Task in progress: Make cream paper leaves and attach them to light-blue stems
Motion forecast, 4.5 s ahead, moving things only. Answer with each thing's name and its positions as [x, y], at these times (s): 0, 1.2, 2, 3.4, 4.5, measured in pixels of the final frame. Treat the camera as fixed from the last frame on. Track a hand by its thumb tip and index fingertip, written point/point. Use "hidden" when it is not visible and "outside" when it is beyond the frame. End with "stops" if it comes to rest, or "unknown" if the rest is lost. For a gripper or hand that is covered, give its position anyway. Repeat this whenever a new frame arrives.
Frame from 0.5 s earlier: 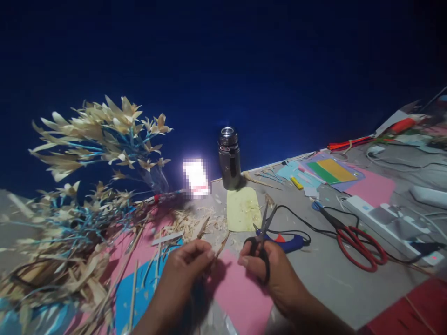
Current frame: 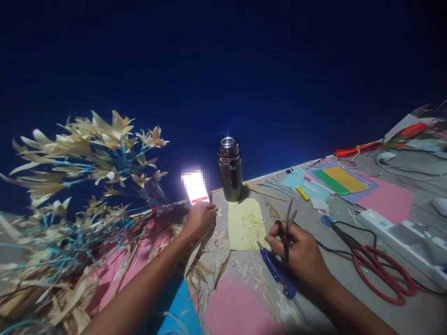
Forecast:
small black scissors: [286, 234] [256, 245] [243, 231] [243, 226] [248, 282]
cream paper leaf piece: hidden [184, 259] [218, 270] [218, 278] [208, 288]
left hand: [216, 210]/[218, 211] [181, 268]/[182, 273] [213, 280]/[203, 305] [213, 291]/[203, 316] [204, 291]/[194, 322]
right hand: [266, 237]/[270, 239] [244, 263]/[244, 256] [242, 236]/[240, 231] [235, 242]/[229, 236] [234, 307]/[256, 307]

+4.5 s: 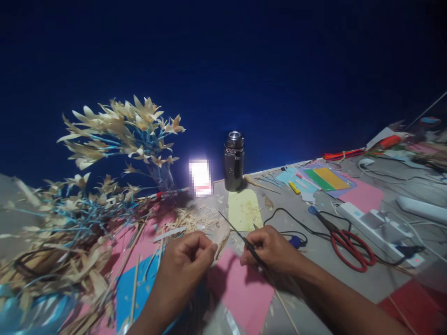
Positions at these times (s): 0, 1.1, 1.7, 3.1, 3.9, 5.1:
small black scissors: [248, 245] [250, 217] [242, 256] [238, 267] [251, 235] [262, 252]
cream paper leaf piece: [220, 242] [227, 237] [227, 236] [222, 246] [234, 248] [242, 260]
left hand: [217, 243]/[209, 264] [219, 244]/[216, 261] [221, 241]/[218, 256] [222, 237]/[217, 248] [238, 250]/[235, 268] [239, 263]/[239, 274]
right hand: [237, 261]/[254, 263] [234, 235]/[236, 226] [233, 281]/[249, 277] [237, 289]/[256, 282] [242, 248]/[241, 243] [247, 253]/[248, 257]

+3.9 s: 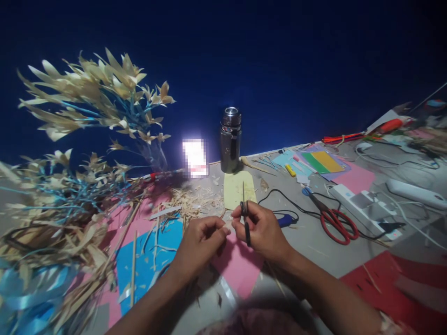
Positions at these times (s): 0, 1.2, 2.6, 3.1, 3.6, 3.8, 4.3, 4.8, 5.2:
small black scissors: [244, 213] [254, 228] [226, 252] [227, 252] [229, 253] [230, 254] [247, 224] [239, 259] [239, 263]
cream paper leaf piece: [228, 224] [234, 235] [211, 225] [211, 224] [211, 226] [211, 228] [225, 250] [215, 241] [215, 244]
left hand: [231, 226]/[228, 242] [231, 238]/[231, 247] [216, 228]/[211, 237] [216, 229]/[211, 236] [214, 232]/[212, 239] [215, 233]/[211, 241] [230, 250]/[223, 254] [216, 238]/[209, 243] [216, 240]/[209, 245]
right hand: [235, 225]/[234, 220] [239, 228]/[241, 232] [218, 276]/[225, 280] [219, 277]/[231, 281] [224, 283]/[236, 285] [227, 280]/[239, 284] [228, 248]/[231, 236] [239, 283]/[245, 291] [244, 294]/[255, 292]

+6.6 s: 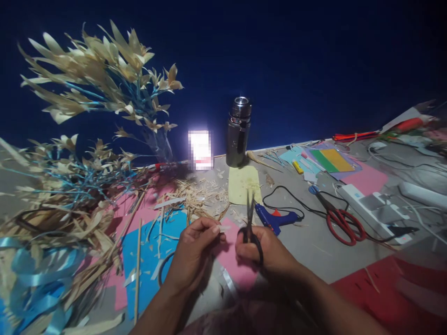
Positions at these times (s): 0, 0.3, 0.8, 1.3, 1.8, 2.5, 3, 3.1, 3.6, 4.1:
small black scissors: [249, 229] [252, 218] [249, 223] [242, 252] [243, 250] [246, 246] [248, 261] stops
cream paper leaf piece: [223, 229] [229, 233] [228, 231] [225, 235] [226, 232] [226, 235] [228, 247] [228, 248] [228, 240] [228, 243]
left hand: [223, 227]/[217, 233] [229, 230]/[224, 239] [233, 232]/[226, 234] [230, 233]/[222, 237] [233, 237]/[225, 240] [230, 238]/[224, 242] [232, 249]/[226, 252] [233, 250]/[226, 253] [231, 240]/[225, 244] [231, 244]/[227, 245]
right hand: [233, 256]/[239, 254] [226, 241]/[233, 229] [228, 248]/[235, 239] [247, 280]/[256, 282] [246, 279]/[253, 283] [245, 272]/[255, 278] [257, 289]/[273, 279] [258, 288]/[274, 279] [253, 285]/[265, 282] [253, 288]/[267, 281]

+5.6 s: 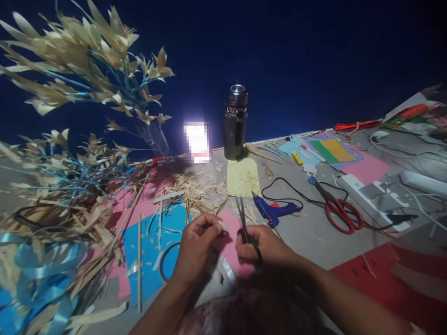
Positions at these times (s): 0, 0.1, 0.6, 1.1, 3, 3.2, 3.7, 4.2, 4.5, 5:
small black scissors: [245, 234] [249, 216] [248, 211] [255, 207] [262, 188] [263, 188] [260, 188] [254, 197] [254, 197] [244, 205]
cream paper strip: hidden hidden hidden hidden hidden hidden hidden hidden [171, 209] [180, 225]
left hand: [224, 226]/[220, 230] [227, 226]/[223, 230] [231, 225]/[228, 233] [229, 224]/[227, 230] [170, 221]/[169, 231] [190, 235]/[184, 236] [176, 212]/[181, 213] [181, 203]/[184, 208] [168, 212]/[162, 216] [174, 218]/[170, 214]
right hand: [235, 259]/[242, 252] [231, 247]/[237, 233] [230, 239]/[235, 228] [237, 231]/[240, 225] [247, 198]/[252, 199] [247, 197]/[251, 195] [246, 196]/[249, 196] [244, 202]/[246, 203] [243, 203]/[246, 204] [228, 225]/[231, 213]

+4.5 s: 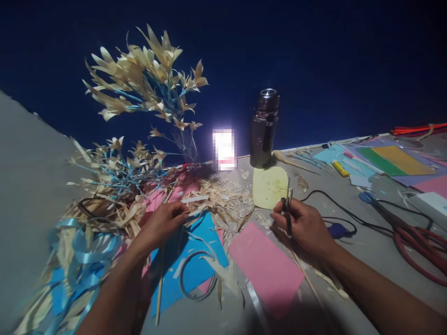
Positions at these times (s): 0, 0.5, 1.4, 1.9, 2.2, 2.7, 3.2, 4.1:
small black scissors: [287, 209] [275, 217] [272, 221] [263, 242] [270, 232] [266, 236] [267, 235] [279, 219]
cream paper strip: [196, 212] [204, 230] [254, 246] [251, 246] [248, 241] [250, 248] [249, 241] [250, 230]
left hand: [193, 215]/[187, 219] [198, 221]/[195, 217] [257, 248]/[240, 253] [241, 247]/[243, 261] [234, 233]/[239, 227] [238, 243]/[242, 256] [232, 238]/[235, 249] [242, 227]/[246, 229]
right hand: [273, 215]/[277, 216] [256, 239]/[259, 225] [259, 256]/[262, 241] [262, 253]/[266, 254] [263, 249]/[267, 247] [261, 251]/[265, 251] [262, 245]/[266, 246] [258, 242]/[263, 233]

